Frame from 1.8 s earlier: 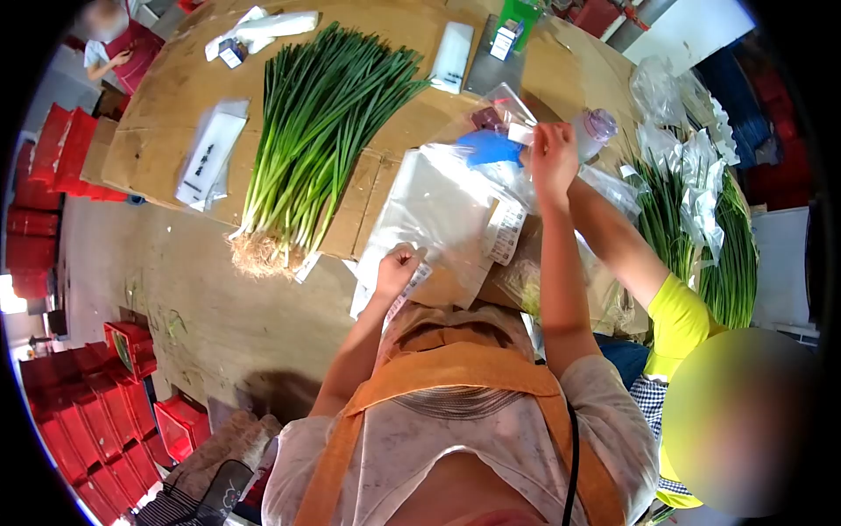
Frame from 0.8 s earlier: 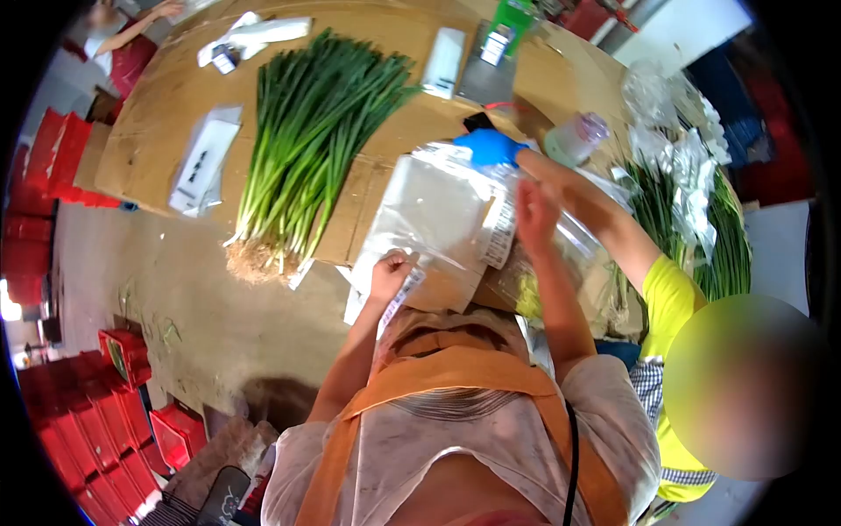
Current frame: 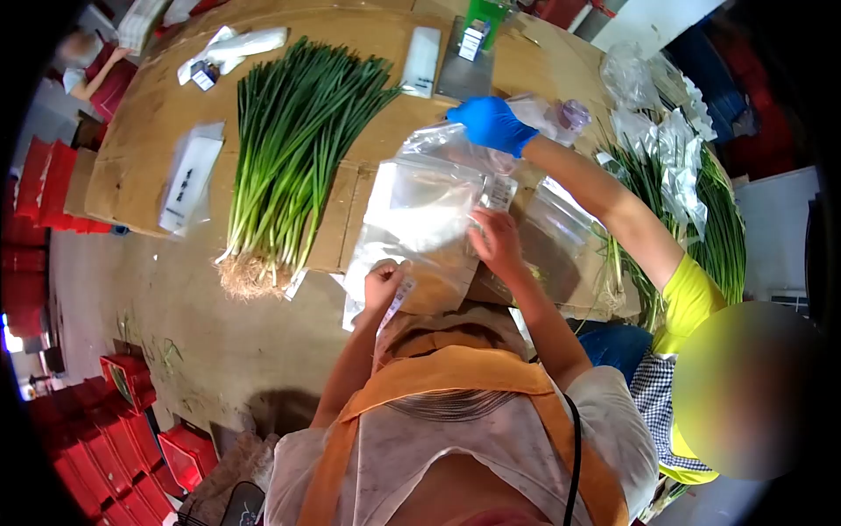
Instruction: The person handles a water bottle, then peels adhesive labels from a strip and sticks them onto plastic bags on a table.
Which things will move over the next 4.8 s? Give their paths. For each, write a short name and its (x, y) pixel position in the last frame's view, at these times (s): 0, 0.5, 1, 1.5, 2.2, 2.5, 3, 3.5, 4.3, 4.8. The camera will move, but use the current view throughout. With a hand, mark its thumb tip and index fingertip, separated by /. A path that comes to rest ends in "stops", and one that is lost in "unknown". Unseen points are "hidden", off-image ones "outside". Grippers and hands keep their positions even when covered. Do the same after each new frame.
strip of white adhesive labels: (401, 292) (399, 287) (400, 294) (373, 333) (352, 340) (360, 335) (367, 320) (369, 320) (384, 308) (388, 310)
stack of clear plastic bags: (415, 230) (410, 234) (406, 238) (382, 305) (413, 224) stops
left hand: (398, 272)/(396, 279) (401, 268)/(395, 278) (398, 273)/(391, 284) (365, 324)/(366, 333) (337, 335)/(344, 341) (346, 330)/(351, 337) (354, 312)/(356, 321) (355, 311)/(357, 319) (371, 296)/(371, 302) (377, 294)/(378, 295)
right hand: (473, 234)/(475, 214) (423, 196)/(429, 170) (422, 206)/(426, 188) (407, 297)/(412, 278) (417, 178)/(417, 160) (392, 186)/(396, 152) (401, 221)/(399, 196) (433, 236)/(438, 206) (580, 291)/(601, 285) (598, 276)/(607, 275)

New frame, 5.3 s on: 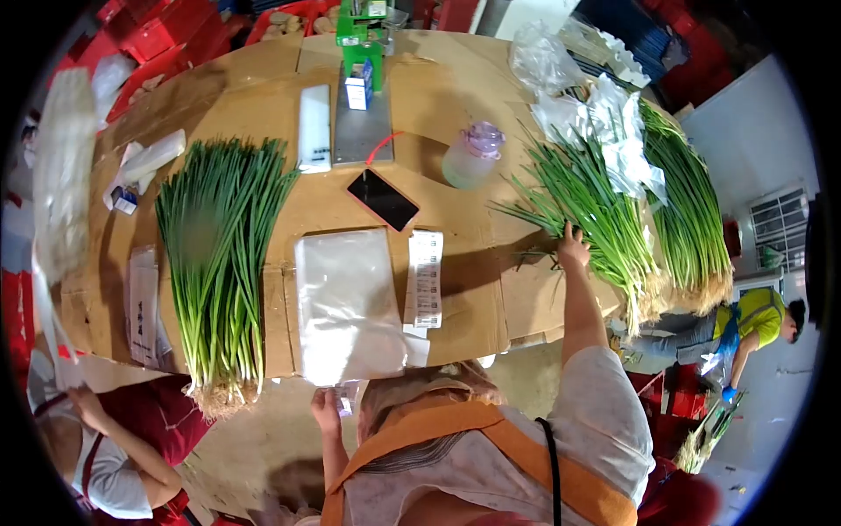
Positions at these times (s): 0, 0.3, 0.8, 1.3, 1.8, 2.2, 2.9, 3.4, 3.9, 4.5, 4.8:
loose spring onion: (573, 243) (579, 246) (577, 251) (568, 277) stops
clear plastic bag: hidden hidden hidden hidden hidden (338, 324) (361, 245) (338, 270) hidden hidden hidden
small white label: hidden hidden hidden hidden hidden (351, 332) (379, 256) (363, 246) stops
left hand: (331, 390)/(334, 393) (328, 391)/(333, 394) (333, 400)/(337, 402) (336, 402)/(337, 398) (366, 403)/(366, 399) (341, 404)/(340, 408) (340, 400)/(340, 397) (346, 388)/(342, 392) (345, 392)/(346, 401) (348, 389)/(345, 395) (349, 396)/(351, 402)
right hand: (558, 241)/(570, 221) (572, 233)/(575, 233) (565, 243)/(570, 243) (484, 271)/(486, 256) (372, 402)/(375, 397) (354, 329)/(354, 324) (397, 236)/(395, 234) (347, 353)/(354, 344) (370, 300)/(365, 298) (353, 347)/(358, 335) (368, 347)/(369, 337)

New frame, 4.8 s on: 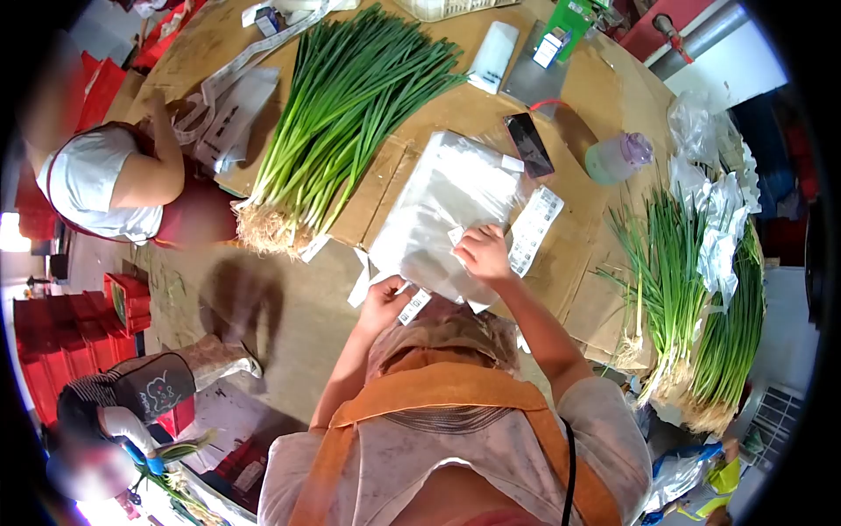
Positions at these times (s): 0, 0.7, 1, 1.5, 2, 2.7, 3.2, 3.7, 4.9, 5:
strip of white adhesive labels: (414, 304) (425, 286) (411, 295) (414, 298) (423, 281) (417, 293) (428, 290) (421, 290) stops
clear plastic bag: hidden hidden (444, 222) (445, 228) (501, 143) (483, 171) hidden hidden hidden hidden
small white label: hidden (423, 267) (450, 230) (450, 236) (522, 124) (512, 161) hidden hidden hidden hidden
left hand: (410, 291)/(408, 298) (421, 278)/(419, 278) (409, 281)/(406, 290) (410, 285)/(407, 290) (421, 282)/(422, 276) (409, 282)/(404, 285) (427, 275)/(427, 272) (422, 274)/(419, 276) (414, 272)/(410, 279) (416, 272)/(412, 280)
right hand: (454, 257)/(460, 249) (432, 271)/(438, 263) (449, 243)/(459, 229) (459, 252)/(461, 246) (539, 191)/(544, 180) (454, 248)/(459, 246) (443, 272)/(444, 266) (431, 269)/(435, 264) (469, 235)/(467, 232) (467, 239)/(464, 236)

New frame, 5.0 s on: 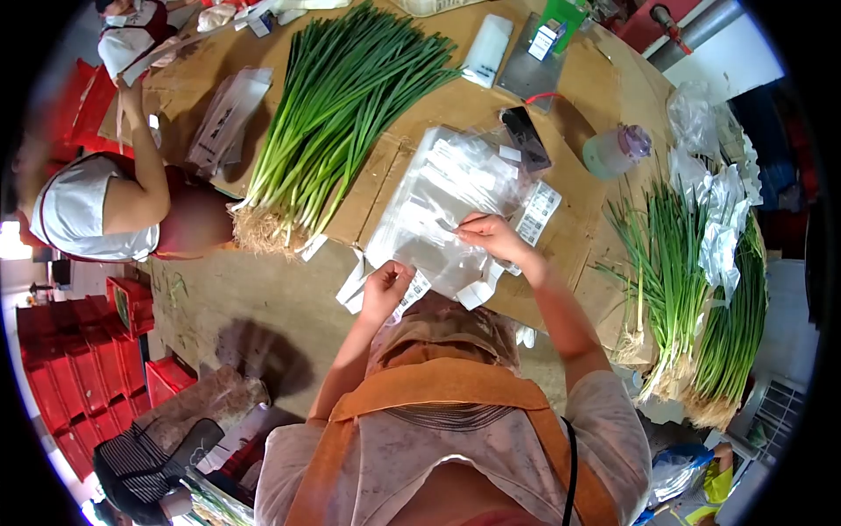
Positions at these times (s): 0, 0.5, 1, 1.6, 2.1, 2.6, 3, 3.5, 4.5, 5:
strip of white adhesive labels: (413, 291) (412, 293) (417, 292) (409, 293) (397, 298) (418, 285) stops
clear plastic bag: (443, 226) (498, 159) (481, 165) hidden hidden hidden hidden hidden hidden hidden
clear plastic bag: hidden hidden (436, 221) (446, 220) (471, 178) (475, 166) hidden hidden hidden hidden
small white label: hidden hidden (443, 229) (455, 217) hidden hidden hidden hidden hidden hidden
small white label: hidden hidden hidden hidden hidden hidden (414, 268) (455, 224) stops
right hand: (463, 237)/(459, 233) (572, 171)/(571, 164) (444, 240)/(453, 227) (459, 220)/(475, 203) (503, 186)/(502, 183) (437, 254)/(442, 252) (425, 271)/(427, 267) (450, 243)/(452, 221) (463, 232)/(461, 220) (563, 256)/(568, 242)

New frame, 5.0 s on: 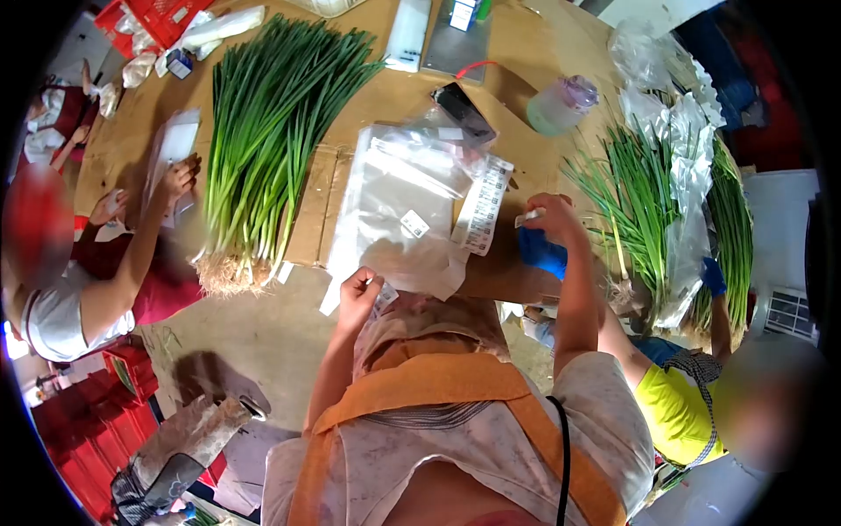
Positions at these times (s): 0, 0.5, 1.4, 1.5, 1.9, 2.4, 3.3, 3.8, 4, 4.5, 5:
strip of white adhesive labels: (385, 296) (382, 297) (380, 291) (381, 292) (381, 295) (384, 294) (386, 292) (380, 297) (379, 294) (397, 286) (371, 284)
clear plastic bag: hidden hidden hidden hidden hidden (392, 221) (392, 221) (397, 231) (395, 233) (420, 156) hidden
left hand: (380, 278)/(376, 287) (377, 282)/(375, 290) (376, 274)/(376, 280) (376, 274)/(377, 277) (375, 278)/(377, 282) (379, 278)/(380, 281) (382, 275)/(382, 277) (375, 280)/(374, 285) (371, 277)/(370, 288) (401, 283)/(401, 273) (367, 282)/(369, 275)
right hand: (526, 226)/(529, 211) (424, 261)/(411, 213) (416, 238)/(411, 213) (405, 243)/(406, 225) (409, 231)/(415, 207) (403, 232)/(413, 213) (397, 229)/(413, 207) (417, 254)/(417, 247) (418, 244)/(419, 242) (401, 274)/(406, 269) (402, 238)/(413, 225)

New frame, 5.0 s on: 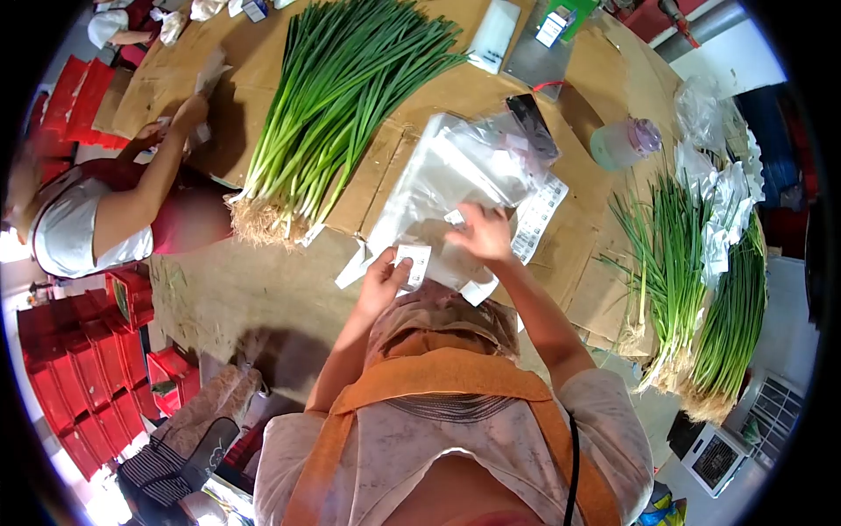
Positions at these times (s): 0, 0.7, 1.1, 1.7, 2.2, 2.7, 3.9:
strip of white adhesive labels: (411, 267) (431, 275) (422, 272) (419, 279) (441, 276) (407, 277) (328, 306)
small white label: hidden hidden hidden hidden (426, 267) (448, 212) (435, 238)
left hand: (408, 264)/(411, 258) (428, 275)/(428, 270) (417, 270)/(408, 276) (415, 274)/(408, 280) (427, 276)/(427, 269) (401, 272)/(398, 274) (334, 324)/(328, 318)
right hand: (452, 230)/(465, 220) (479, 231)/(481, 217) (455, 224)/(465, 218) (519, 183)/(519, 175) (438, 265)/(441, 260) (450, 220)/(462, 197) (342, 327)/(330, 301)

